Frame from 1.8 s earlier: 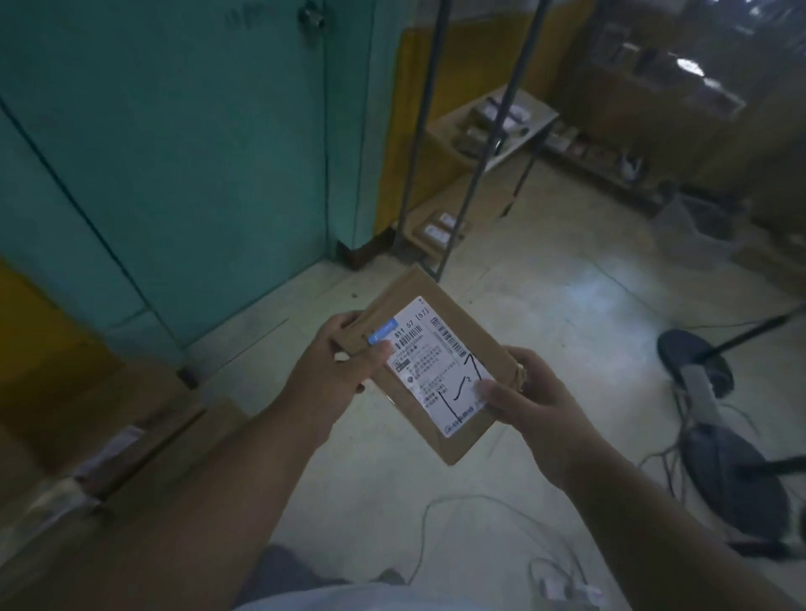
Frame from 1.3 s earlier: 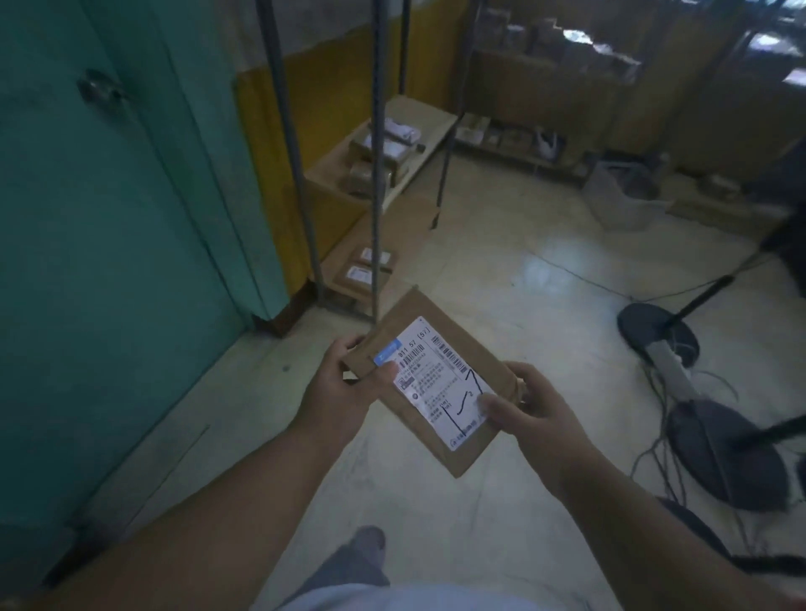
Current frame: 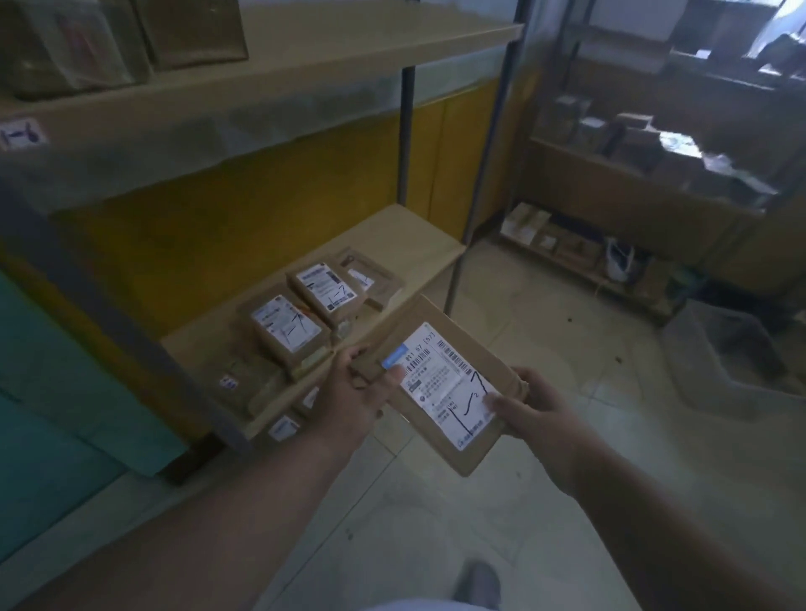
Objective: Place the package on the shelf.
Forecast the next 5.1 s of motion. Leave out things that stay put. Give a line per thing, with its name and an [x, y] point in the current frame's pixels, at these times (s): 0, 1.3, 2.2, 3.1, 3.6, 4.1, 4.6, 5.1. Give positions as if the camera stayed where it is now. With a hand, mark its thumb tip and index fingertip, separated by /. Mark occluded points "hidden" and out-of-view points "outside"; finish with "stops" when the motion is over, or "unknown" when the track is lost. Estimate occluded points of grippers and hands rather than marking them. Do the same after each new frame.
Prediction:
cardboard box with white label marked 1-7: [440, 384] [408, 224] [424, 205] hidden hidden hidden hidden hidden
left hand: [404, 367]/[383, 343] [383, 231]/[368, 218] [405, 243]/[398, 232] [472, 540]/[442, 580] outside unknown
right hand: [484, 401]/[486, 383] [425, 242]/[428, 244] [426, 214]/[418, 205] [440, 491]/[396, 499] outside unknown

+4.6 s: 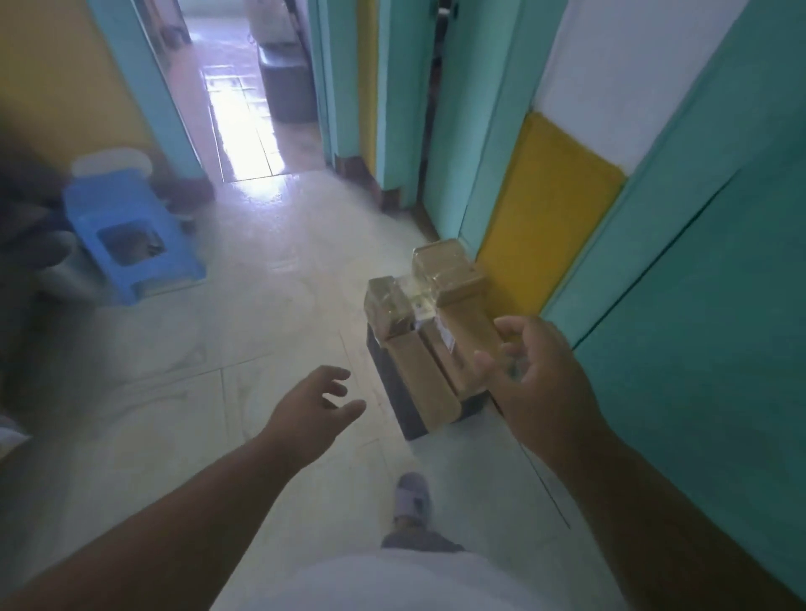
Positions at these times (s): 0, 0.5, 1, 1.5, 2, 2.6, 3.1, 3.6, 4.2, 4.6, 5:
glossy taped box with red-and-white label marked 1-6: [388, 306] [388, 306] [388, 306] [387, 301] [367, 258] [364, 159] [379, 203] [424, 520] hidden hidden hidden
left hand: [364, 400]/[349, 373] [341, 271]/[338, 257] [359, 284]/[359, 276] [381, 305]/[371, 299] [371, 257]/[354, 259] [340, 169]/[351, 146] [349, 185]/[387, 186] [402, 420]/[481, 463] unknown
right hand: [479, 352]/[495, 325] [388, 197]/[399, 187] [392, 233]/[401, 229] [406, 299]/[403, 293] [384, 263]/[376, 250] [364, 158]/[374, 146] [385, 183]/[438, 165] [435, 526]/[604, 495] unknown

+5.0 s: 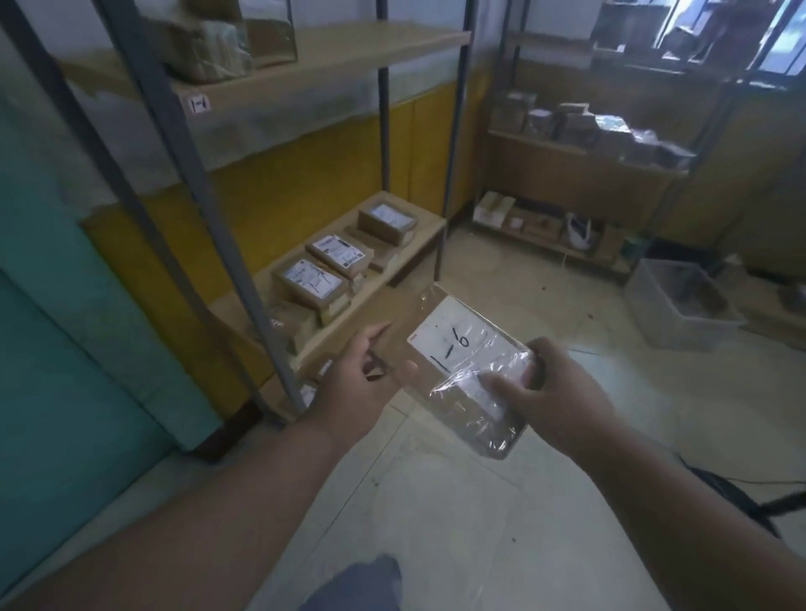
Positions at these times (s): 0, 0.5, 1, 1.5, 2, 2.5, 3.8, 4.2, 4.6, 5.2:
glossy taped box with red-and-white label marked 1-6: [456, 369] [491, 255] [500, 152] [482, 20] outside outside outside hidden hidden hidden
left hand: [418, 360]/[397, 323] [467, 232]/[448, 220] [505, 142]/[454, 126] [475, 40]/outside outside outside outside [235, 312]/[97, 286] outside unknown
right hand: [481, 377]/[515, 369] [515, 272]/[523, 249] [523, 171]/[510, 141] [502, 74]/[477, 16] outside outside outside [250, 39]/outside unknown

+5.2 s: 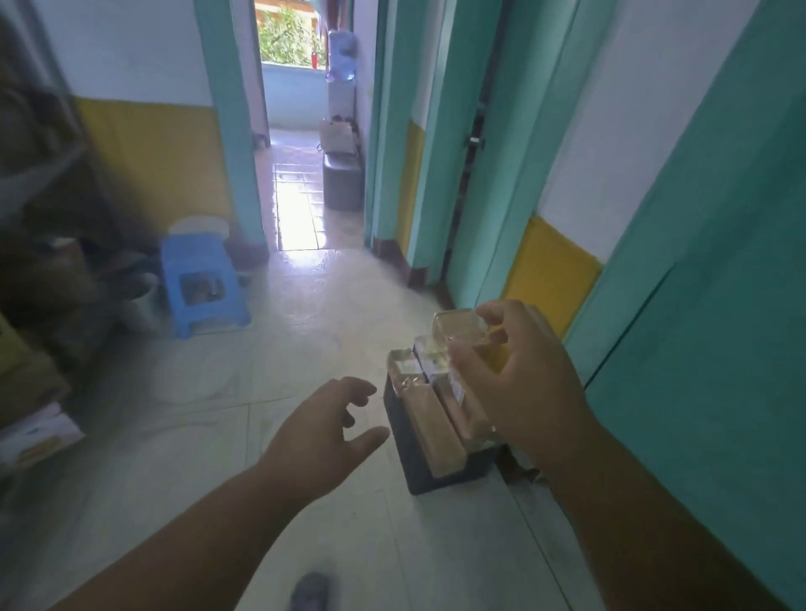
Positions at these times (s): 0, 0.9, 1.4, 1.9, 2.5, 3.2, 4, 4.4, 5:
large taped cardboard box marked 1-6: [458, 331] [458, 331] [458, 331] [462, 331] [446, 306] [460, 204] [471, 189] [445, 249] [499, 444]
left hand: [386, 430]/[376, 390] [442, 267]/[444, 257] [433, 290]/[437, 286] [435, 323]/[438, 313] [426, 293]/[431, 286] [433, 196]/[444, 186] [429, 197]/[463, 188] [452, 236]/[468, 226] [531, 380]/[581, 382]
right hand: [452, 340]/[473, 308] [480, 217]/[495, 217] [462, 262]/[474, 265] [464, 330]/[481, 339] [451, 304]/[467, 309] [468, 193]/[491, 183] [419, 174]/[494, 146] [386, 196]/[459, 182] [504, 397]/[551, 455]

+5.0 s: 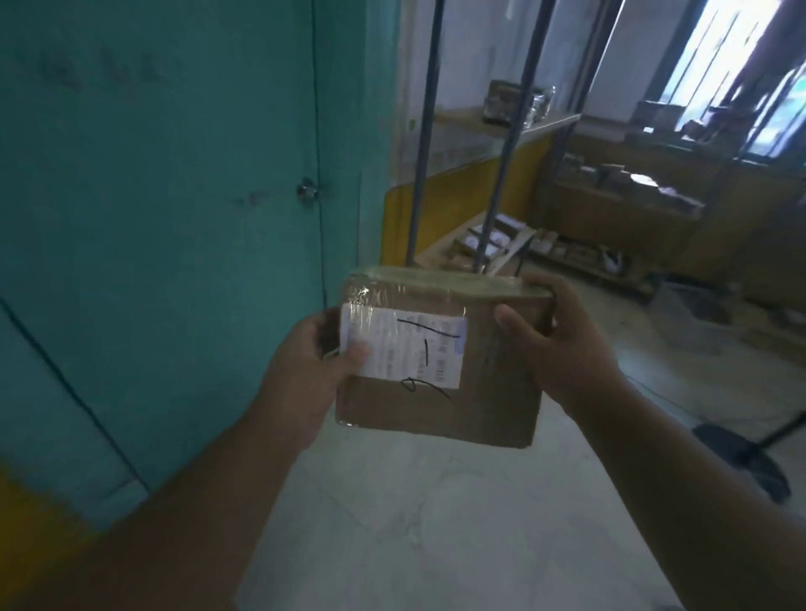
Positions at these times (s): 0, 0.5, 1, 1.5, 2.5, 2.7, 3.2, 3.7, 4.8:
large taped cardboard box marked 1-6: [441, 357] [628, 326] [615, 261] [673, 214] [636, 84] [619, 78] [592, 66] [554, 84] [569, 88]
left hand: [367, 353]/[356, 318] [581, 326]/[562, 284] [580, 269]/[564, 251] [642, 218]/[627, 212] [620, 107]/[607, 101] [610, 101]/[600, 94] [595, 97]/[588, 85] [571, 86]/[566, 85] [573, 85]/[570, 77]
right hand: [495, 302]/[519, 275] [652, 274]/[670, 247] [653, 247]/[656, 216] [709, 205]/[721, 182] [662, 67]/[673, 49] [641, 60]/[648, 44] [598, 41]/[598, 26] [550, 51]/[542, 40] [572, 59]/[565, 43]

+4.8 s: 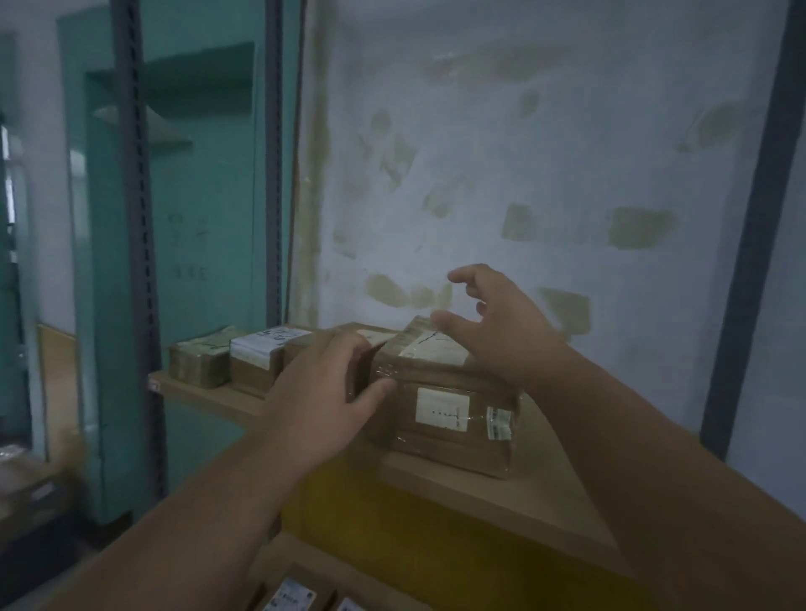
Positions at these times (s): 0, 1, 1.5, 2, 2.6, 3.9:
left hand: [396, 381]/[378, 349] outside outside outside outside outside
right hand: [429, 310]/[445, 273] outside outside outside outside outside

